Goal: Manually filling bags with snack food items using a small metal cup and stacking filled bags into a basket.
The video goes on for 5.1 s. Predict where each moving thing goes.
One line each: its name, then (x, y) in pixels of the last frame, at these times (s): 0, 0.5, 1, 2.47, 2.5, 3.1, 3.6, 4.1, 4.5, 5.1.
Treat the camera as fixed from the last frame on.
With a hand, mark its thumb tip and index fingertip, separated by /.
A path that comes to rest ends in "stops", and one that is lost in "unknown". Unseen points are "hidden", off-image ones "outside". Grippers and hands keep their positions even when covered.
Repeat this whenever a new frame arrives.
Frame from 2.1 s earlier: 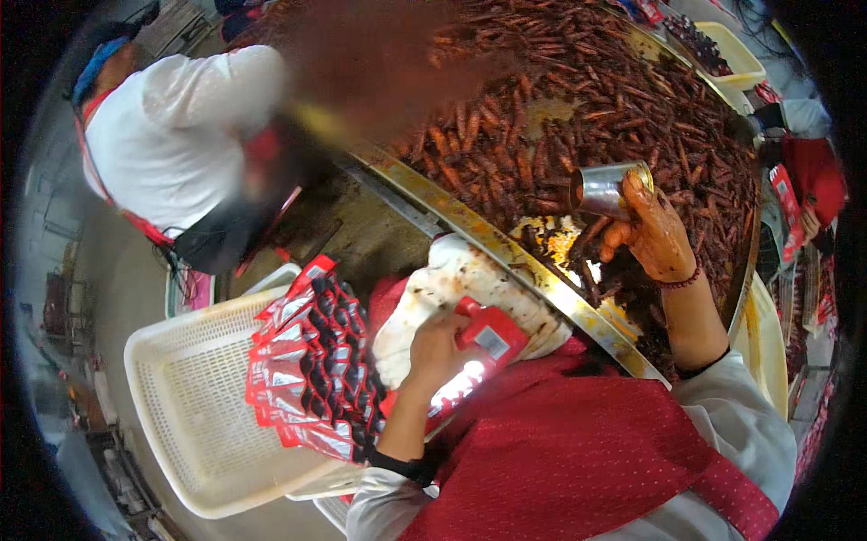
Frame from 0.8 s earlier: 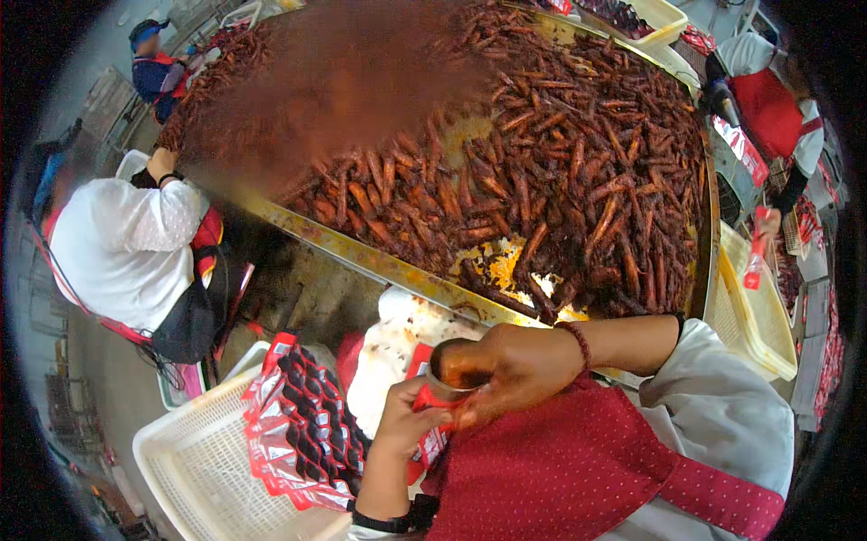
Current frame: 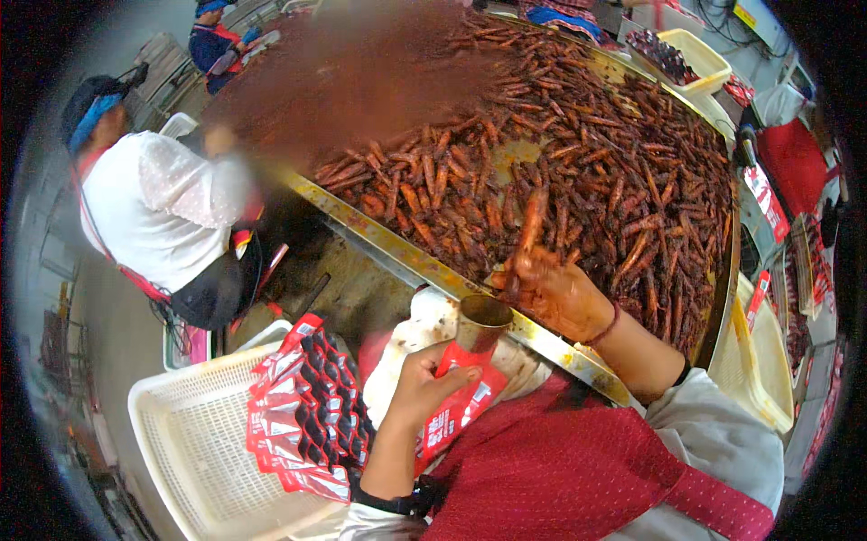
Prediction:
small metal cup: (482, 323) (498, 340) (541, 262) (501, 373) (500, 375) (445, 340) (496, 320) (498, 301) (530, 278) (513, 325)
red snack bag: (447, 399) (444, 382) (286, 396) hidden hidden hidden hidden hidden hidden hidden
red snack bag: hidden (418, 437) (418, 437) (470, 424) (472, 424) (442, 407) (470, 395) (263, 398) hidden hidden
left hand: (479, 368)/(476, 354) (474, 380)/(462, 342) (315, 372)/(295, 357) (482, 415)/(482, 394) (483, 416)/(483, 395) (454, 382)/(451, 359) (492, 373)/(492, 340) (293, 377)/(284, 346) (446, 393)/(433, 376) (442, 398)/(430, 401)
right hand: (519, 268)/(506, 261) (494, 376)/(517, 354) (549, 264)/(526, 259) (496, 418)/(513, 397) (496, 425)/(505, 401) (560, 264)/(550, 249) (544, 336)/(518, 292) (511, 308)/(492, 324) (538, 276)/(515, 286) (522, 306)/(498, 329)

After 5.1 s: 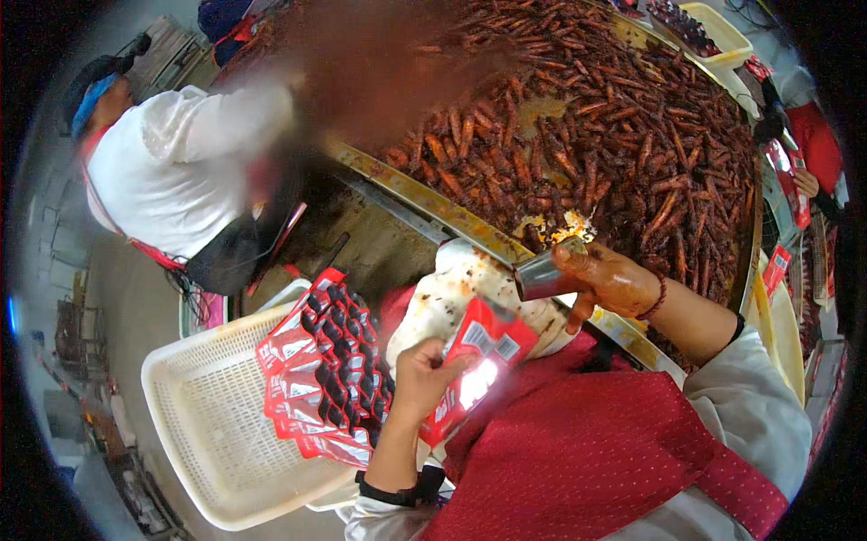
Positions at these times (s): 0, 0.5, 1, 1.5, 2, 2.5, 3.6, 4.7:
small metal cup: (550, 272) (568, 271) (464, 307) (486, 271) (535, 281) (538, 228) (552, 280) (523, 266)
red snack bag: (471, 365) (478, 367) (457, 381) (468, 355) (490, 335) (306, 378) hidden hidden
red snack bag: hidden hidden (513, 340) (513, 340) (513, 340) (513, 340) (482, 366) (496, 345)
sauce-coated snack stick: hidden hidden (532, 165) (551, 139) hidden hidden hidden hidden
left hand: (471, 353)/(458, 356) (499, 347)/(499, 322) (490, 349)/(480, 324) (504, 310)/(497, 297) (517, 329)/(503, 289) (309, 368)/(296, 355) (484, 350)/(464, 344) (519, 320)/(517, 293)
right hand: (561, 250)/(533, 277) (567, 276)/(583, 307) (518, 209)/(522, 209) (553, 161)/(556, 155) (534, 342)/(569, 297) (553, 242)/(546, 254) (546, 276)/(547, 313) (577, 249)/(554, 232)

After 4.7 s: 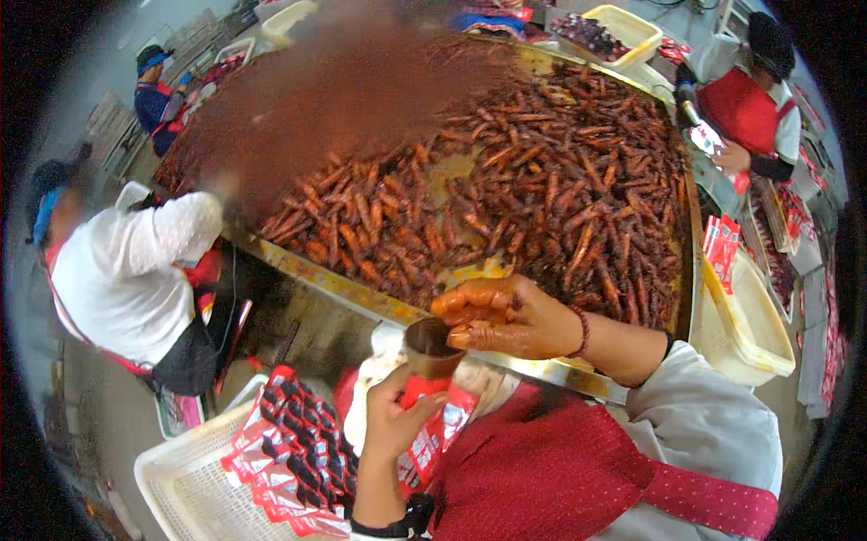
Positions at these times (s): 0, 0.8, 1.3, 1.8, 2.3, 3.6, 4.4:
small metal cup: (433, 348) (444, 297) (482, 276) (476, 297) (456, 361) (412, 351) (405, 337)
red snack bag: hidden (419, 443) (427, 436) (417, 433) (426, 441) (404, 402) (320, 539)
left hand: (440, 396)/(433, 373) (358, 445)/(334, 433) (420, 419)/(416, 421) (448, 428)/(439, 422) (427, 426)/(416, 416) (432, 394)/(417, 362) (365, 508)/(343, 504)
right hand: (454, 342)/(439, 324) (446, 302)/(446, 319) (487, 269)/(487, 287) (478, 295)/(479, 312) (457, 347)/(456, 372) (443, 335)/(416, 296) (407, 352)/(421, 354)

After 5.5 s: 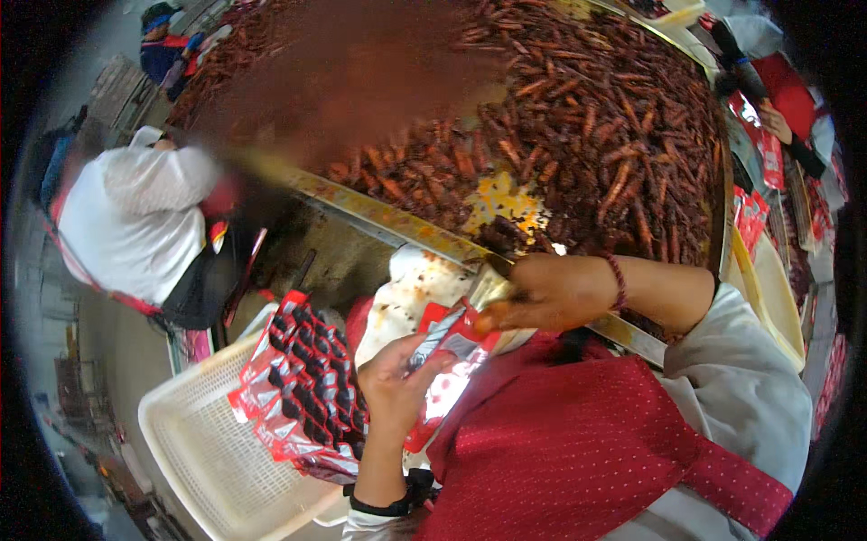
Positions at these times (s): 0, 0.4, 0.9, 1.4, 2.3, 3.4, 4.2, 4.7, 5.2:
small metal cup: (488, 295) (409, 300) (392, 295) (398, 293) (504, 272) (501, 116) (494, 252) (470, 312) (401, 295)
red snack bag: (444, 372) (424, 377) (408, 364) (415, 366) (470, 360) (300, 456) (302, 463) stops
red snack bag: hidden (456, 363) (456, 363) (456, 363) (456, 363) (456, 363) (436, 374) (442, 383) (421, 375)
sauce-coated snack stick: hidden hidden hidden (498, 228) (543, 232) hidden hidden hidden hidden
left hand: (454, 355)/(439, 338) (437, 332)/(423, 311) (420, 328)/(410, 310) (425, 326)/(413, 308) (503, 323)/(504, 286) (351, 433)/(334, 429) (432, 370)/(430, 368) (481, 357)/(475, 328) (431, 331)/(422, 310)
right hand: (486, 337)/(501, 326) (550, 239)/(562, 236) (524, 204)/(526, 210) (514, 242)/(519, 228) (575, 240)/(531, 231) (533, 94)/(502, 113) (510, 222)/(491, 243) (472, 337)/(488, 321) (469, 153)/(470, 155)

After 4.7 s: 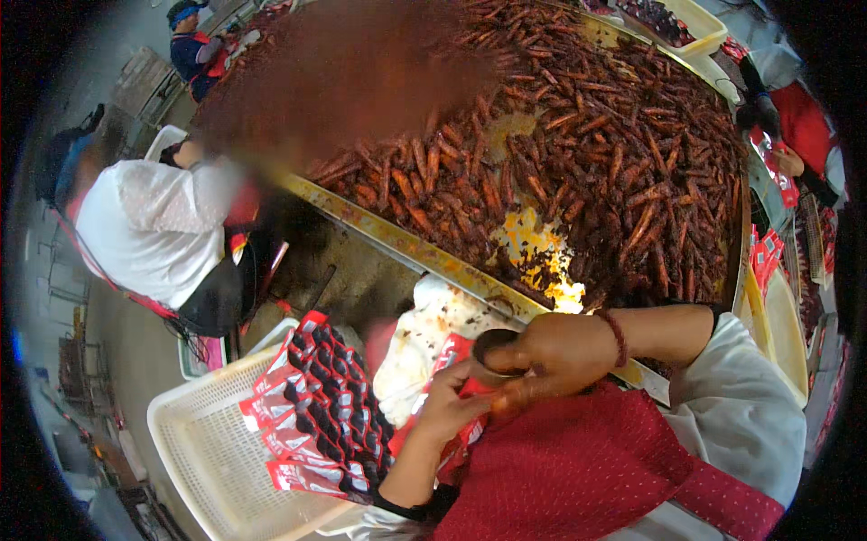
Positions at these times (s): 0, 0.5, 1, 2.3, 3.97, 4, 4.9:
small metal cup: (496, 357) (428, 332) (493, 316) (535, 229) (442, 314) (444, 311) (510, 251)
red snack bag: (458, 413) (438, 405) (461, 395) (303, 472) (303, 472) (303, 472) hidden
red snack bag: hidden (479, 376) hidden (450, 398) (437, 391) (437, 390) (305, 463)
left hand: (500, 394)/(497, 367) (454, 368)/(447, 346) (496, 366)/(490, 344) (438, 396)/(418, 383) (454, 363)/(450, 346) (454, 359)/(451, 344) (348, 444)/(330, 433)
right hand: (497, 382)/(511, 365) (500, 189)/(500, 191) (528, 331)/(515, 307) (544, 221)/(532, 246) (538, 172)/(531, 163) (546, 165)/(536, 158) (522, 272)/(508, 261)

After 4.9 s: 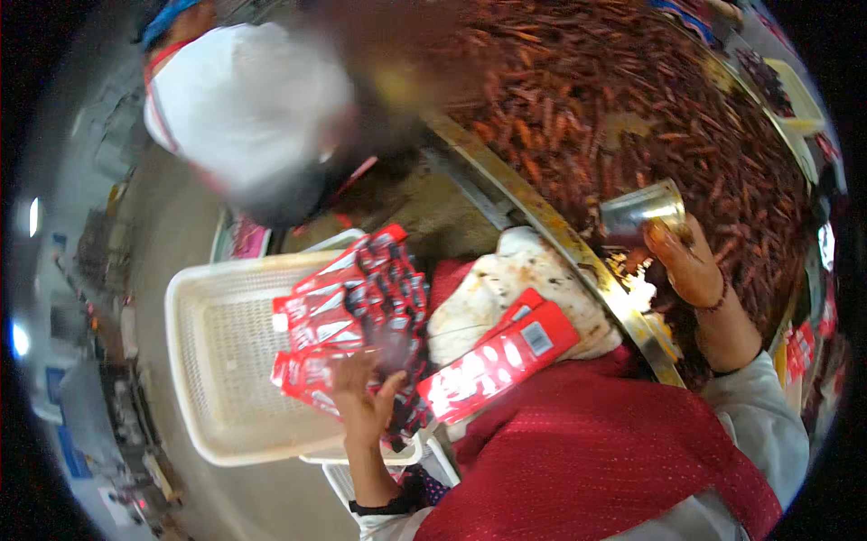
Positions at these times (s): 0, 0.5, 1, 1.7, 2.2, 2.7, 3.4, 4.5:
small metal cup: (642, 215) (654, 223) (608, 270) (531, 282) (582, 271) (601, 248) (638, 232) (578, 298)
red snack bag: (499, 362) (519, 349) (525, 349) (524, 345) (534, 320) (368, 344) hidden hidden
sauce-coated snack stick: hidden hidden hidden (605, 190) (646, 244) hidden hidden hidden
left hand: (396, 369)/(381, 351) (516, 335)/(506, 319) (526, 336)/(515, 329) (542, 326)/(540, 304) (569, 312)/(567, 295) (419, 336)/(431, 310) (504, 328)/(503, 325) (550, 344)/(554, 323)
right hand: (650, 235)/(634, 225) (667, 222)/(642, 236) (625, 240)/(594, 274) (602, 194)/(613, 201) (669, 239)/(655, 228) (609, 266)/(599, 275) (648, 224)/(623, 246) (575, 335)/(580, 326)

